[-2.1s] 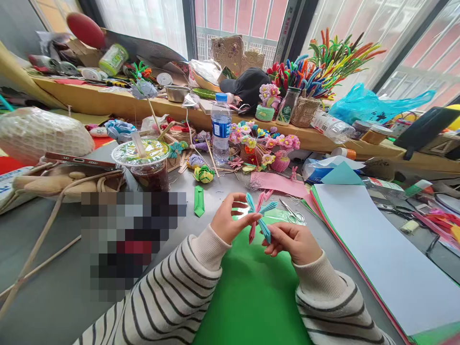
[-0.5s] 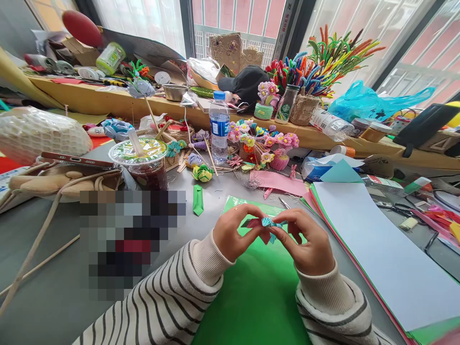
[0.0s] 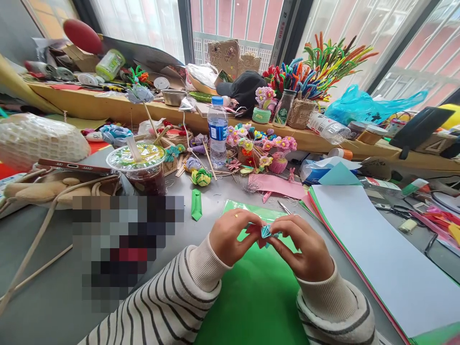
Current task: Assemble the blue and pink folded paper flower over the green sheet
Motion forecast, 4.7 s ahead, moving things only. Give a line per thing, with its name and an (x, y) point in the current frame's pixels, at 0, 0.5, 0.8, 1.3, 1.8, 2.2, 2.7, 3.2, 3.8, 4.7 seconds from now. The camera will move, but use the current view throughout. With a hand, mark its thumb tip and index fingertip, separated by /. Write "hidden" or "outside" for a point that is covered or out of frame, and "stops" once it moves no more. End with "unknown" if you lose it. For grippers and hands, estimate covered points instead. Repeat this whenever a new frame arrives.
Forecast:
blue and pink folded paper flower: (263, 234) (264, 235) (262, 240) (262, 269) (263, 264) (260, 261) (260, 261) (260, 259) (259, 256) (263, 240)
left hand: (261, 230)/(263, 229) (262, 232)/(265, 237) (261, 232)/(258, 240) (262, 253)/(253, 243) (262, 250)/(254, 238) (259, 248)/(253, 238) (262, 248)/(254, 237) (262, 247)/(254, 232) (264, 244)/(256, 232) (266, 227)/(262, 224)
right hand: (273, 237)/(270, 236) (273, 238)/(269, 236) (272, 236)/(269, 237) (261, 245)/(266, 245) (260, 243)/(266, 242) (260, 248)/(264, 242) (260, 251)/(264, 240) (261, 250)/(264, 239) (260, 242)/(265, 238) (266, 226)/(274, 228)

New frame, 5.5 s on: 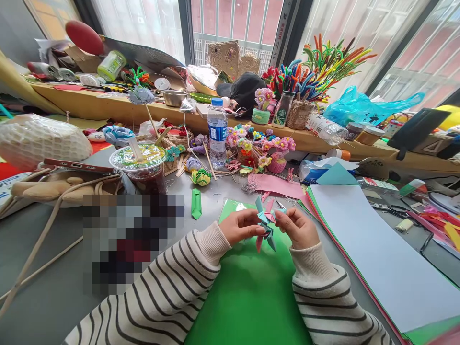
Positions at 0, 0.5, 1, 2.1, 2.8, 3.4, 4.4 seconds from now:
blue and pink folded paper flower: (265, 224) (263, 226) (261, 223) (266, 242) (262, 247) (262, 239) (262, 240)
left hand: (265, 232)/(267, 220) (272, 249)/(260, 196) (272, 243)/(260, 196) (269, 235)/(265, 228) (265, 238)/(260, 224) (269, 231)/(264, 223) (270, 234)/(266, 229)
right hand: (276, 212)/(284, 222) (273, 213)/(278, 220) (273, 214)/(279, 219) (268, 226)/(276, 229) (265, 229)/(269, 230) (273, 227)/(275, 231) (274, 235)/(272, 232)

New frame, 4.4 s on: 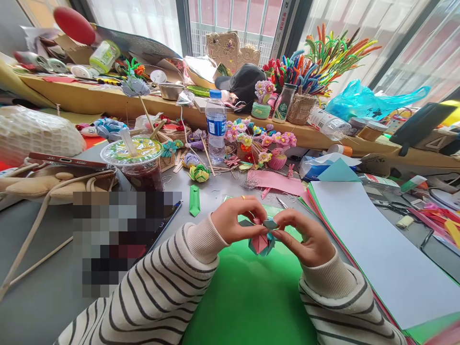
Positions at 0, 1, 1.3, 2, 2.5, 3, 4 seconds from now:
blue and pink folded paper flower: (262, 238) (263, 249) (263, 248) (263, 249) (264, 248) (263, 243) (263, 239)

